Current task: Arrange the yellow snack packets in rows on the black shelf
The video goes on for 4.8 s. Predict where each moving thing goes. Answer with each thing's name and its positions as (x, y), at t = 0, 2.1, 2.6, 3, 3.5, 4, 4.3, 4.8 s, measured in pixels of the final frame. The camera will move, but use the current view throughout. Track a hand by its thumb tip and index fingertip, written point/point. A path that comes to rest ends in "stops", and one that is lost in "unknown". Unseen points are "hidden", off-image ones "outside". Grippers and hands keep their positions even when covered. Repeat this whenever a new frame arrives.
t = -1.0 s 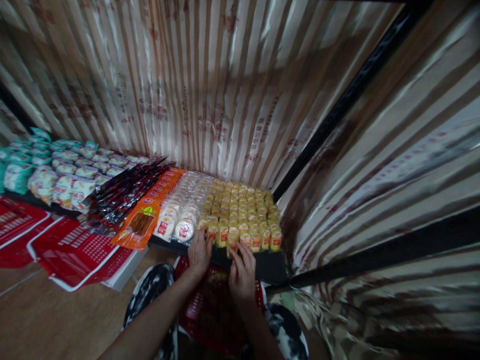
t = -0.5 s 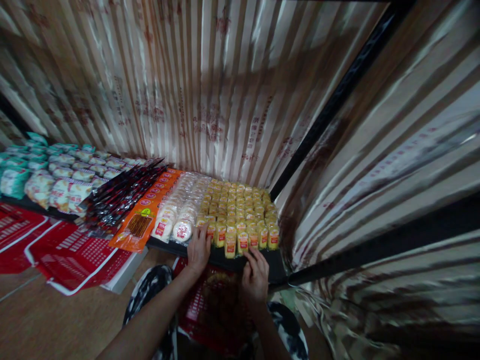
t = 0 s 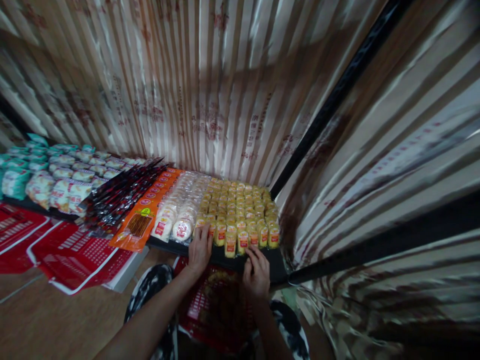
right hand: (250, 261)/(245, 249) (234, 266)/(230, 256) (232, 266)/(229, 257) (237, 259)/(236, 249) (229, 245)/(241, 232) (228, 243)/(238, 230) stops

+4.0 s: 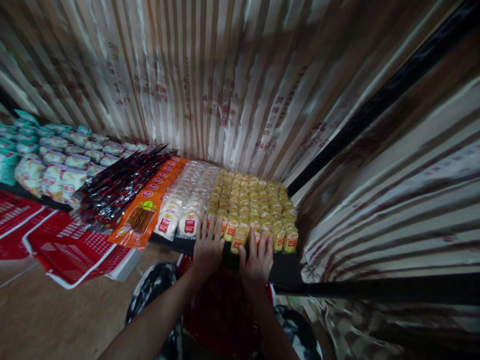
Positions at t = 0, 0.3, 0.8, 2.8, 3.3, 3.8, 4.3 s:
right hand: (241, 246)/(253, 232) (241, 246)/(252, 232) (241, 245)/(252, 232) (211, 295)/(206, 291) unknown

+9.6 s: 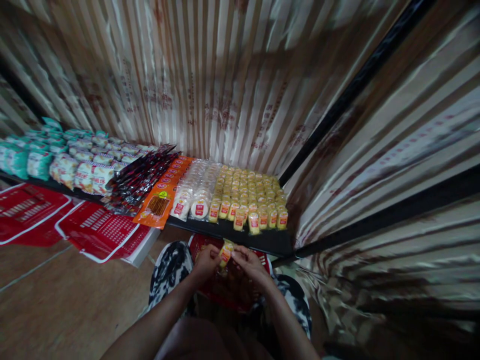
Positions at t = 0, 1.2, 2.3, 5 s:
yellow snack packet with red label: (225, 255) (225, 215) stops
left hand: (221, 257)/(220, 255) (218, 225)/(220, 216) (212, 226)/(216, 213) (220, 262)/(222, 262)
right hand: (231, 252)/(229, 251) (228, 230)/(225, 220) (226, 230)/(224, 217) unknown

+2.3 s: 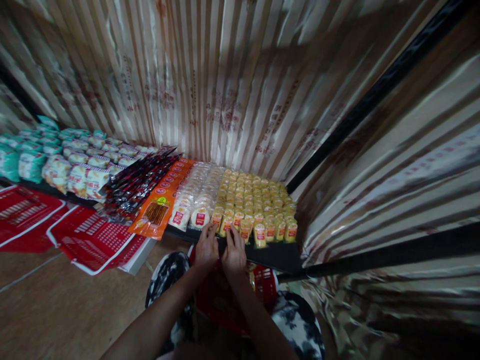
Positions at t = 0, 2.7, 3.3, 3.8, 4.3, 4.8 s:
left hand: (213, 238)/(218, 224) (222, 279)/(224, 278) (228, 249)/(229, 242) (232, 251)/(235, 239) (232, 250)/(236, 237) (233, 255)/(240, 234)

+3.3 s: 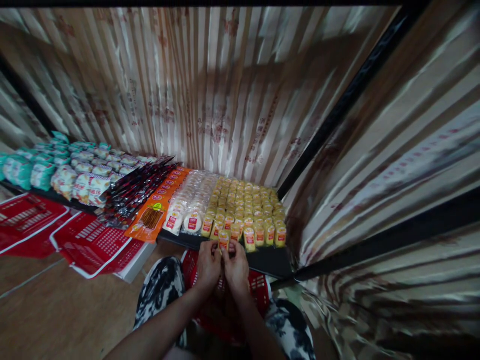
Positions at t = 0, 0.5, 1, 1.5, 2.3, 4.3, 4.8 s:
left hand: (216, 250)/(218, 244) (220, 253)/(224, 241) (221, 252)/(226, 240) (222, 258)/(229, 237) (227, 255)/(232, 238) unknown
right hand: (225, 247)/(227, 242) (230, 242)/(232, 241) (236, 243)/(235, 235) (240, 245)/(240, 234) (242, 243)/(237, 233) unknown

